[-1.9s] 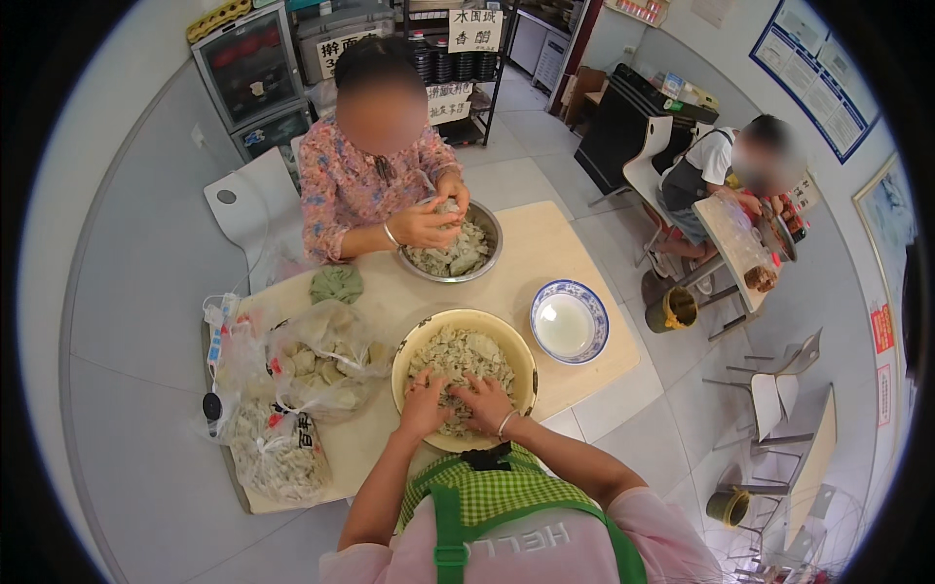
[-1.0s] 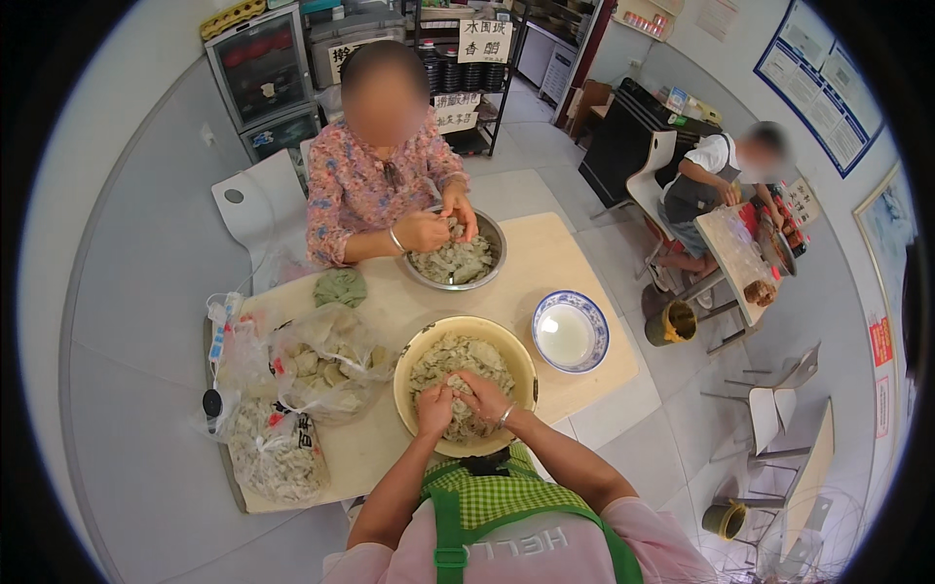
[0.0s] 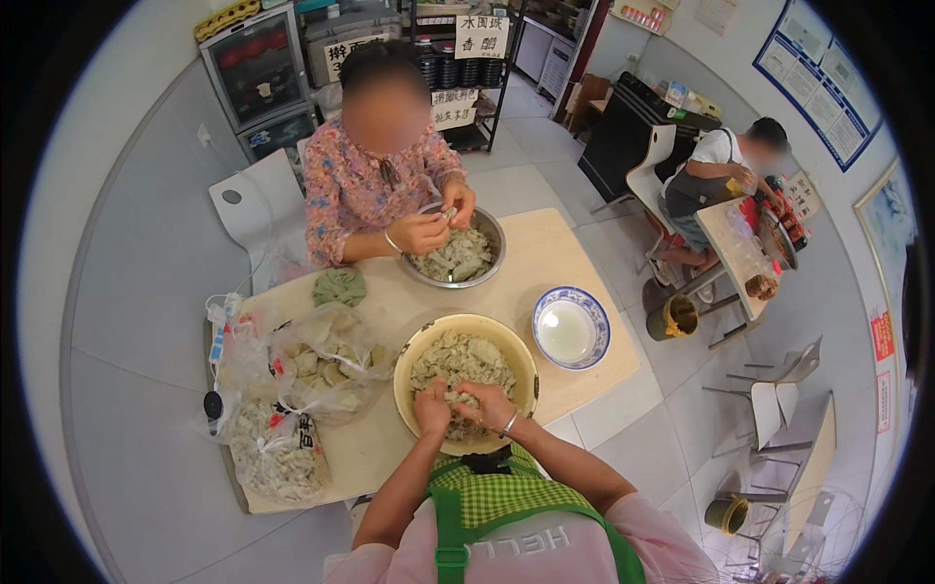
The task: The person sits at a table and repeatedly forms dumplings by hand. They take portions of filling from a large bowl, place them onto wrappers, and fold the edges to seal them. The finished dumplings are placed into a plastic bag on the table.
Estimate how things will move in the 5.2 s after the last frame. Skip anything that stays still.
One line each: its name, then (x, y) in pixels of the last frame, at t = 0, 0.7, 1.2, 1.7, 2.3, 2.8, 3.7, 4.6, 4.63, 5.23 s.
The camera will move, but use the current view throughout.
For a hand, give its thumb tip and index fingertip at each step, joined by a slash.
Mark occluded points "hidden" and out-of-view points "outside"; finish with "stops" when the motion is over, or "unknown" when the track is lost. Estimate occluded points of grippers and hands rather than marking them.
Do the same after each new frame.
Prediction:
left hand: (439, 378)/(443, 400) (468, 387)/(465, 393) (442, 359)/(439, 357) (448, 366)/(444, 374) (468, 387)/(465, 400) (445, 358)/(447, 342) (469, 388)/(465, 390) (476, 426)/(481, 406) (478, 432)/(487, 413) (461, 381)/(453, 358)
right hand: (458, 403)/(456, 388) (469, 394)/(472, 394) (484, 390)/(481, 370) (480, 384)/(479, 382) (474, 386)/(474, 381) (491, 386)/(485, 368) (478, 394)/(474, 381) (491, 360)/(486, 349) stops

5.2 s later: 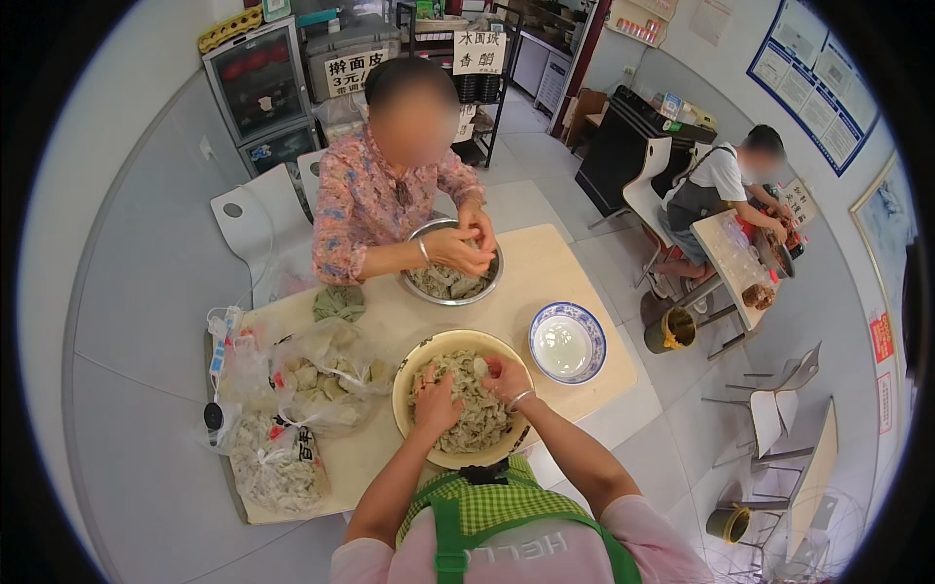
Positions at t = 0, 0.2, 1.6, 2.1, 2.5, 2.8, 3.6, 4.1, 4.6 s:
left hand: (458, 396)/(450, 373) (462, 393)/(453, 375) (443, 397)/(446, 399) (460, 404)/(454, 412) (458, 401)/(458, 414) (452, 404)/(457, 412) stops
right hand: (482, 379)/(484, 362) (484, 381)/(474, 369) (489, 377)/(478, 386) (464, 418)/(469, 413) (481, 386)/(481, 392) (458, 417)/(456, 391) (472, 395)/(472, 391) (468, 403)/(472, 389) (480, 400)/(480, 385)

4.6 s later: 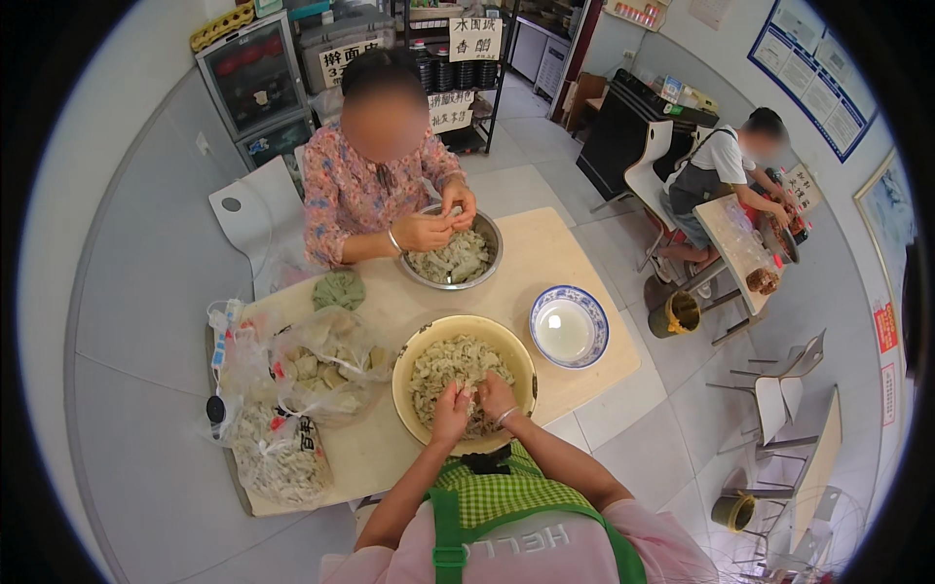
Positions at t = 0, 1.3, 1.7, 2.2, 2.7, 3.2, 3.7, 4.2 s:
left hand: (464, 389)/(462, 393) (455, 388)/(451, 394) (451, 378)/(450, 375) (448, 386)/(455, 380) (454, 375)/(449, 369) (454, 385)/(458, 387) (460, 388)/(462, 379) (468, 383)/(467, 391)
right hand: (481, 386)/(481, 371) (455, 397)/(455, 390) (462, 378)/(462, 368) (459, 397)/(458, 382) (450, 382)/(451, 374) (474, 368)/(468, 375) (464, 389)/(466, 375) (472, 378)/(476, 383)

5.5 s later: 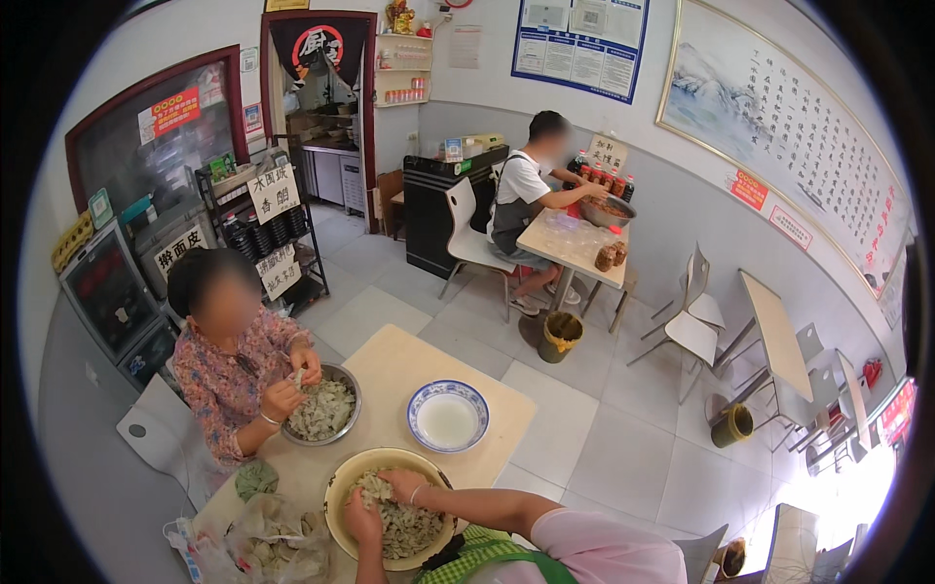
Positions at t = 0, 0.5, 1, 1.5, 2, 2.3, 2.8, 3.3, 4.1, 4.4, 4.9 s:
left hand: (375, 499)/(362, 489) (376, 517)/(362, 505) (386, 521)/(375, 518) (378, 505)/(368, 501) (380, 508)/(386, 505) (382, 518)/(378, 509) (361, 512)/(352, 494) (385, 507)/(385, 509) (396, 524)/(376, 503) (377, 520)/(361, 500) (395, 533)/(388, 532)
right hand: (397, 494)/(381, 475) (410, 489)/(389, 467) (405, 486)/(390, 481) (418, 499)/(405, 489) (388, 503)/(378, 498) (397, 485)/(397, 483) (392, 489)/(393, 488) (393, 506)/(391, 501) (414, 506)/(391, 484) (403, 494)/(379, 473) (425, 498)/(409, 494)

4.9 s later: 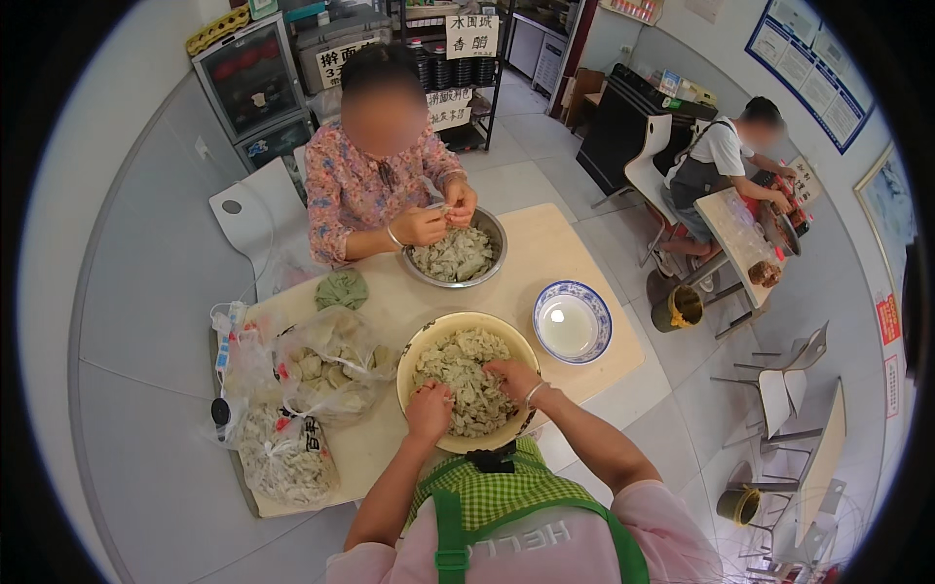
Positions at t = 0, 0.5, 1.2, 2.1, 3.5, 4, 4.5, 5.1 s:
left hand: (452, 405)/(446, 401) (466, 415)/(458, 413) (470, 388)/(466, 388) (457, 393)/(452, 379) (464, 387)/(460, 381) (339, 371)/(341, 370) (358, 384)/(349, 363) (485, 359)/(472, 333)
right hand: (500, 387)/(488, 375) (458, 364)/(448, 349) (479, 382)/(475, 377) (494, 370)/(488, 359) (492, 365)/(484, 358) (495, 371)/(483, 361) (474, 374)/(472, 370) (497, 358)/(488, 342)

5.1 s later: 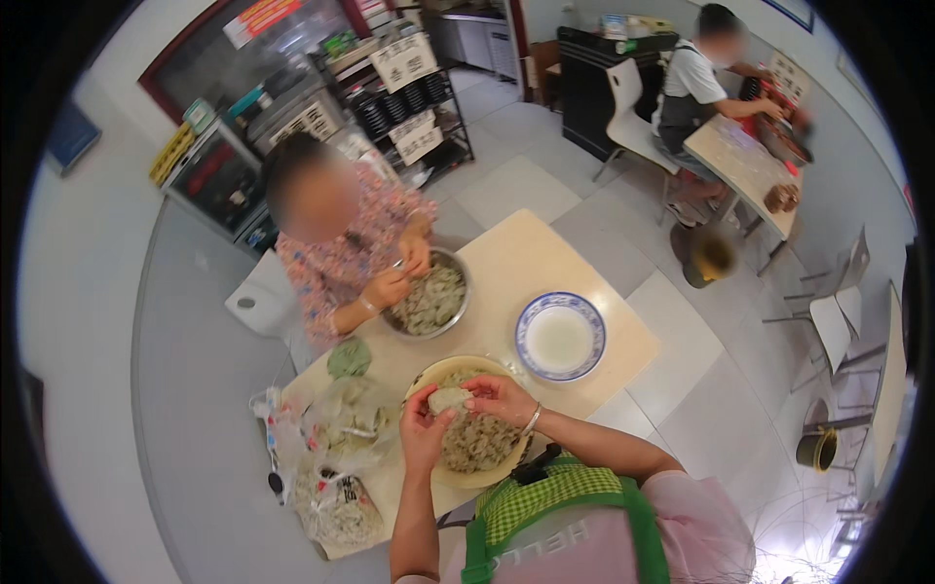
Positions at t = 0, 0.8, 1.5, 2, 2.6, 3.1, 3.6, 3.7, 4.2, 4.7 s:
pale spongy dough chunk: (449, 400) (527, 336) (527, 341) hidden hidden hidden (511, 334) (503, 353) (475, 385) (475, 385)
left hand: (454, 408)/(439, 386) (518, 311)/(520, 325) (522, 320)/(524, 328) (544, 307)/(542, 324) (555, 322)/(549, 328) (572, 307)/(564, 321) (502, 347)/(490, 336) (451, 391)/(441, 382) (357, 404)/(338, 401) (339, 407)/(335, 410)
right hand: (470, 402)/(461, 388) (527, 337)/(528, 332) (531, 323)/(523, 335) (525, 320)/(510, 332) (528, 331)/(519, 336) (550, 319)/(537, 323) (516, 317)/(503, 330) (503, 330)/(493, 343) (504, 341)/(502, 331) (545, 326)/(547, 306)

